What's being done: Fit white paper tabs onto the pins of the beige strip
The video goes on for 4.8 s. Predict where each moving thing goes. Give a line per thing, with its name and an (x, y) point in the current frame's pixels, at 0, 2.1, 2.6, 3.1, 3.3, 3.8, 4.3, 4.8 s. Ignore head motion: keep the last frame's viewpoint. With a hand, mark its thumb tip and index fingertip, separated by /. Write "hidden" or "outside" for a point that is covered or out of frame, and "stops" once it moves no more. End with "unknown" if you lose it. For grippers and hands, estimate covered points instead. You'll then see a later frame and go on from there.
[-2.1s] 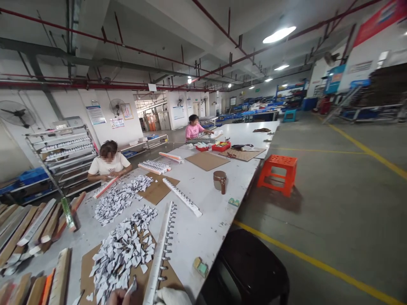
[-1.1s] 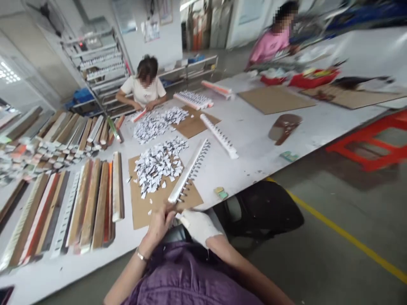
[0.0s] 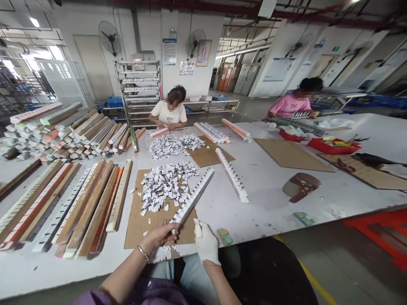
white strip with paper tabs: (193, 198) (229, 172) (227, 176) stops
beige strip with pins: (120, 193) (120, 193) (118, 196) (121, 194) (124, 192) (133, 190) (169, 230) (170, 229)
left hand: (180, 225)/(177, 228) (241, 200)/(229, 192) (126, 197)/(122, 194) (129, 198)/(124, 196) (133, 196)/(127, 193) (134, 200)/(131, 199) (158, 251)/(157, 232) (189, 222)/(187, 213)

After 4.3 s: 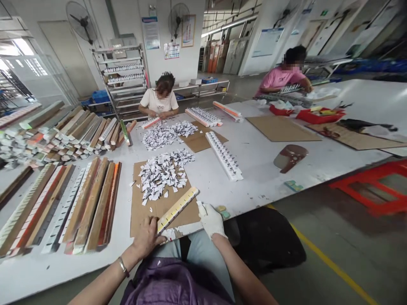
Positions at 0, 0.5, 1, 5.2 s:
beige strip with pins: (170, 215) (171, 215) (171, 217) (179, 199)
left hand: (162, 236)/(159, 219) (188, 205)/(186, 198) (188, 205)/(186, 196) unknown

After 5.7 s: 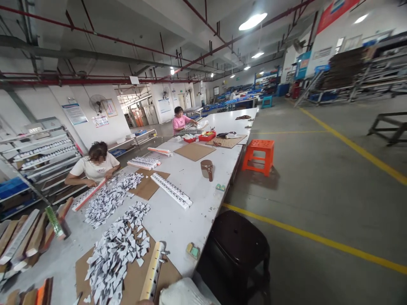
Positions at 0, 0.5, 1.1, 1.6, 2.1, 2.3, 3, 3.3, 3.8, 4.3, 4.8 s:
beige strip with pins: (150, 284) (150, 284) (150, 284) outside outside outside stops
white paper tab: hidden hidden hidden hidden hidden hidden (150, 290) outside outside outside outside

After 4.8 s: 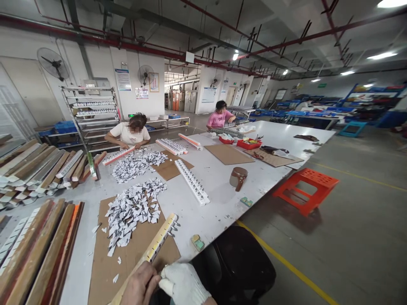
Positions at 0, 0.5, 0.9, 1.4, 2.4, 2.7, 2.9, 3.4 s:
white paper tab: (160, 272) (162, 275) (164, 277) (169, 241) hidden hidden hidden hidden
white paper tab: hidden hidden hidden hidden hidden (156, 216) (152, 228) (162, 252)
left hand: (158, 275)/(157, 287) (163, 304)/outside (161, 267)/(161, 285) (161, 253)/(159, 248) (155, 225)/(160, 223) (150, 221)/(156, 219) (153, 227)/(155, 229) (164, 251)/(158, 259)
right hand: (156, 282)/(164, 281) (166, 294)/(170, 291) (165, 281)/(167, 291) (174, 251)/(173, 251) (171, 251)/(170, 254) (170, 250)/(170, 253) (167, 247)/(166, 250) (165, 258)/(168, 265)

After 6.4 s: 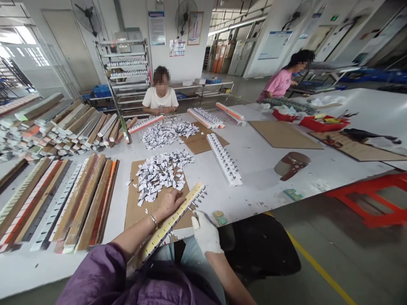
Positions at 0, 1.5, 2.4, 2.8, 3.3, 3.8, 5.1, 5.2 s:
beige strip with pins: (172, 220) (172, 220) (172, 220) (172, 220) (172, 220) (172, 217) (172, 211) (172, 211)
white paper tab: hidden (186, 225) (185, 232) (187, 257) (186, 232) (187, 211) hidden hidden
left hand: (186, 201)/(183, 198) (186, 224)/(181, 230) (185, 231)/(183, 237) (189, 258)/(178, 266) (185, 229)/(183, 239) (181, 219)/(180, 213) (179, 190)/(175, 187) (177, 188)/(174, 183)
right hand: (195, 215)/(194, 208) (187, 227)/(186, 233) (188, 236)/(184, 240) (190, 260)/(194, 269) (187, 237)/(192, 249) (190, 215)/(190, 220) (185, 217)/(184, 220) (185, 217)/(184, 220)

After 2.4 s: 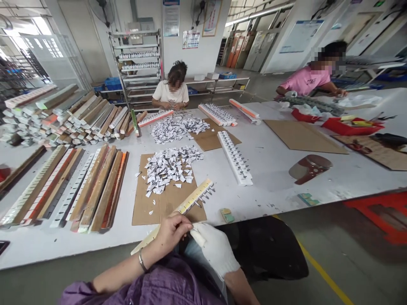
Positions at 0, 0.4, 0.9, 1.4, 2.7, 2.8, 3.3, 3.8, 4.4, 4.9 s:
beige strip with pins: (176, 213) (176, 213) (176, 213) (180, 212) (178, 206) stops
white paper tab: (192, 226) (193, 249) (192, 226) (193, 207) hidden hidden hidden hidden hidden hidden
white paper tab: hidden hidden hidden hidden hidden hidden (182, 192) (191, 217) (188, 237) (191, 201)
left hand: (192, 225)/(189, 230) (196, 249)/(184, 256) (192, 223)/(189, 232) (187, 214)/(186, 208) (186, 186)/(183, 183) (184, 183)/(182, 179) (181, 187)/(185, 196) (191, 217)/(193, 219) (192, 228)/(185, 230) (188, 207)/(184, 199)
right hand: (194, 230)/(190, 234) (196, 253)/(199, 261) (193, 231)/(198, 242) (196, 211)/(195, 215) (191, 213)/(189, 215) (191, 213)/(190, 215) (191, 208)/(188, 208) (194, 219)/(192, 225) (190, 233)/(195, 244) (194, 206)/(193, 213)

